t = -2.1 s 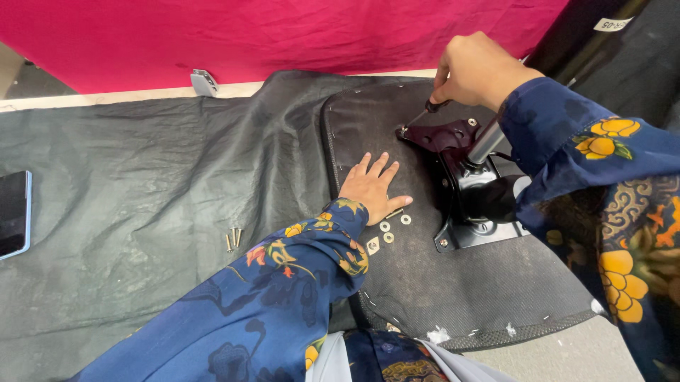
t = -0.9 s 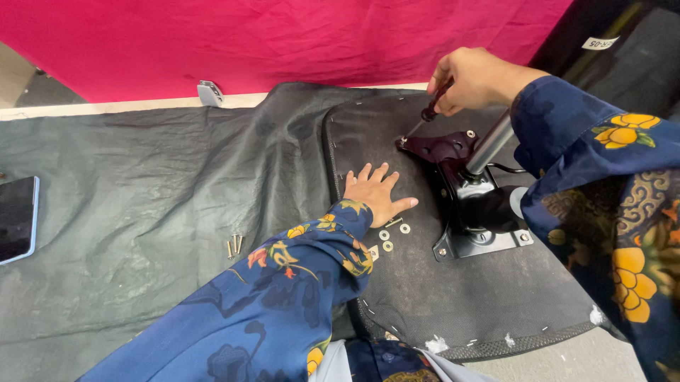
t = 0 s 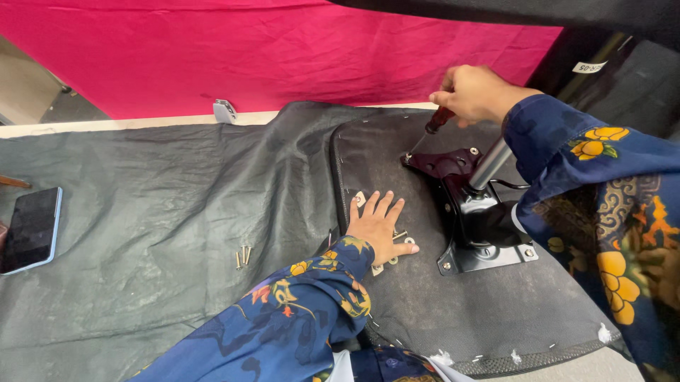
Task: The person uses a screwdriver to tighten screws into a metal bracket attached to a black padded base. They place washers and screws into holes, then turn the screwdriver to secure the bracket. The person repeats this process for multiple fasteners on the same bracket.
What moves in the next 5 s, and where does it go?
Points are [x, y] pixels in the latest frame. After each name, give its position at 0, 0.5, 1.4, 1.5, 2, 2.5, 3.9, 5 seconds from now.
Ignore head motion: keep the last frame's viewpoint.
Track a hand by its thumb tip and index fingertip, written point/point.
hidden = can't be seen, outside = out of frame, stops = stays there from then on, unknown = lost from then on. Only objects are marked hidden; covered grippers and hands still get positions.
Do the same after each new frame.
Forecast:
right hand: [437, 98]/[445, 96] [437, 99]/[444, 93] [438, 93]/[443, 91] [439, 95]/[447, 94] [440, 95]/[444, 91] [441, 87]/[444, 90] [445, 89]/[450, 86] [441, 96]/[446, 83]

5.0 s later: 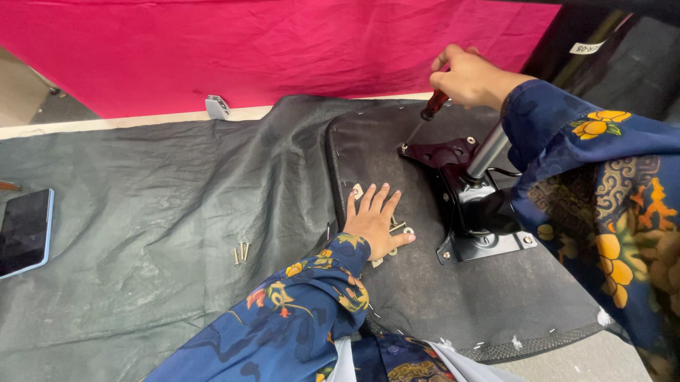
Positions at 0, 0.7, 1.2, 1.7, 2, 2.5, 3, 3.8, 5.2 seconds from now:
right hand: [436, 84]/[441, 71] [442, 82]/[442, 74] [439, 87]/[441, 75] [435, 92]/[443, 79] [438, 99]/[442, 76] [436, 104]/[441, 82] [435, 104]/[442, 82] [432, 98]/[439, 85] [437, 92]/[440, 76]

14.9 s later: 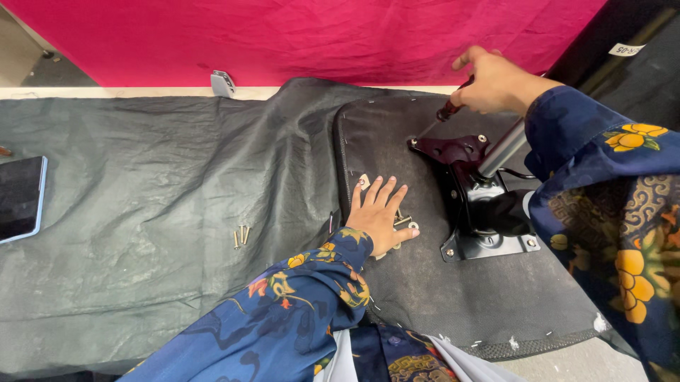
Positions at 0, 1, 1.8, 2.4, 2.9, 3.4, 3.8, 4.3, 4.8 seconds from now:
right hand: [451, 97]/[458, 68] [453, 99]/[456, 69] [450, 90]/[458, 87] [451, 97]/[459, 76] [453, 100]/[456, 75] [452, 107]/[459, 80] [453, 95]/[467, 86] stops

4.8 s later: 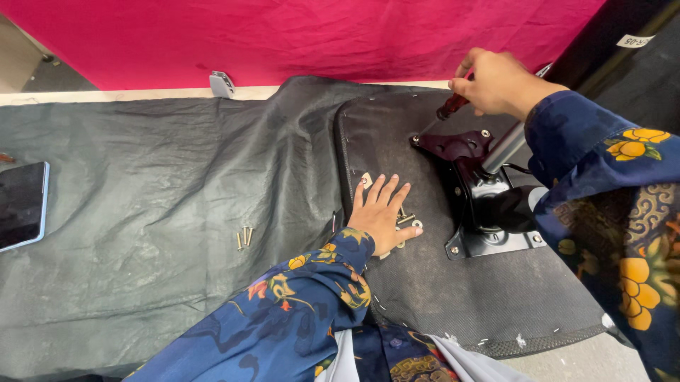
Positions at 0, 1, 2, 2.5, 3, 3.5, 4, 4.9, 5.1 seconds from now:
right hand: [451, 88]/[463, 75] [455, 87]/[463, 60] [458, 89]/[463, 61] [457, 85]/[461, 63] [457, 79]/[460, 72] [458, 81]/[457, 72] [453, 82]/[458, 75] [454, 87]/[456, 64] [455, 87]/[461, 79]

